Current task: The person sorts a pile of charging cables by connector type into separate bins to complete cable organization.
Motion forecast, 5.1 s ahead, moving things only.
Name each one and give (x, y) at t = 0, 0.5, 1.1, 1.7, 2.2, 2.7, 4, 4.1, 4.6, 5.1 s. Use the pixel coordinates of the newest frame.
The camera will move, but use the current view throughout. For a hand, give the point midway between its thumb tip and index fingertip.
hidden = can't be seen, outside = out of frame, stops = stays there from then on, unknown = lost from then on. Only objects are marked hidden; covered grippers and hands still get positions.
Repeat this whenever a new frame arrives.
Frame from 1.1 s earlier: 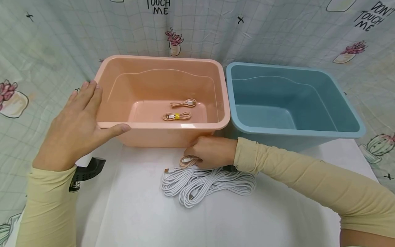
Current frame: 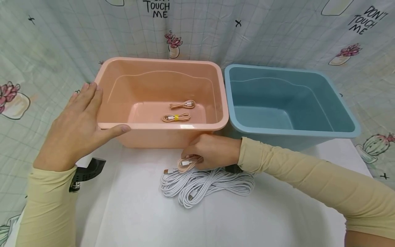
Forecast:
coiled pink cable with white connector: (190, 163) (189, 162) (190, 163) (191, 165) (193, 169) (194, 171) (196, 130) (195, 122) (183, 92) (177, 85)
right hand: (189, 164) (186, 165) (187, 166) (189, 168) (189, 171) (191, 172) (197, 131) (196, 123) (184, 93) (177, 85)

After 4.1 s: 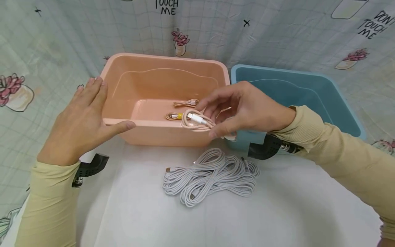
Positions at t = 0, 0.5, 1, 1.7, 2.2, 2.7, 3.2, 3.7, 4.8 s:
coiled pink cable with white connector: (202, 122) (191, 92) (185, 84) (179, 84) (181, 92) (181, 93) (185, 102) (192, 123) hidden
right hand: (205, 124) (192, 93) (185, 84) (178, 85) (180, 93) (180, 94) (180, 88) (180, 85) (205, 116)

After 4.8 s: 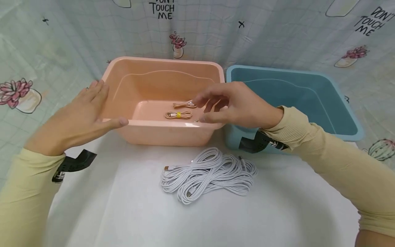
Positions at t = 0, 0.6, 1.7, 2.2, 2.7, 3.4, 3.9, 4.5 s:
left hand: (113, 98) (182, 54) (249, 73) (244, 77) (241, 75) (234, 71) (237, 73) (237, 73)
right hand: (196, 114) (212, 162) (212, 170) (215, 170) (215, 169) (214, 165) (208, 160) (195, 162)

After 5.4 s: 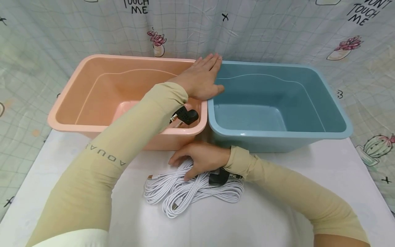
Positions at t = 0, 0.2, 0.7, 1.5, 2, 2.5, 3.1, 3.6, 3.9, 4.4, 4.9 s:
white cable bundle with copper-colored plug: (185, 182) (185, 182) (183, 181) (182, 178) (190, 177) (196, 175) (206, 173) (213, 168) (222, 158) (235, 137) (250, 105)
right hand: (175, 174) (172, 177) (167, 178) (168, 177) (176, 175) (185, 175) (197, 175) (205, 170) (212, 162) (229, 139) (250, 104)

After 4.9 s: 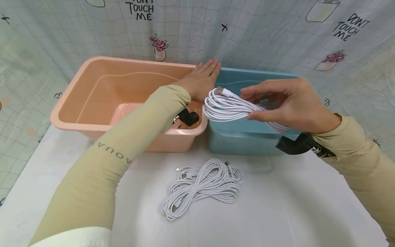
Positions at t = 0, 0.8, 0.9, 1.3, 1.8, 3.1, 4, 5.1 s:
white cable bundle with copper-colored plug: (248, 108) (259, 84) (259, 84) (259, 85) (258, 89) (244, 115) stops
right hand: (249, 107) (257, 80) (258, 81) (257, 81) (256, 85) (255, 87) (253, 84) (220, 140)

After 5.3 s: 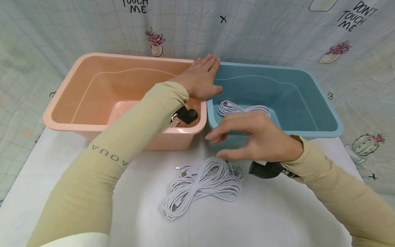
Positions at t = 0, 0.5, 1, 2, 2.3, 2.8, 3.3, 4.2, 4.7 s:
white figure-eight cable bundle: (196, 185) (196, 185) (194, 186) (195, 186) (194, 185) (195, 186) (195, 185) (197, 184) (206, 181)
right hand: (213, 152) (202, 178) (190, 189) (186, 192) (187, 191) (187, 190) (187, 189) (191, 187) (202, 185)

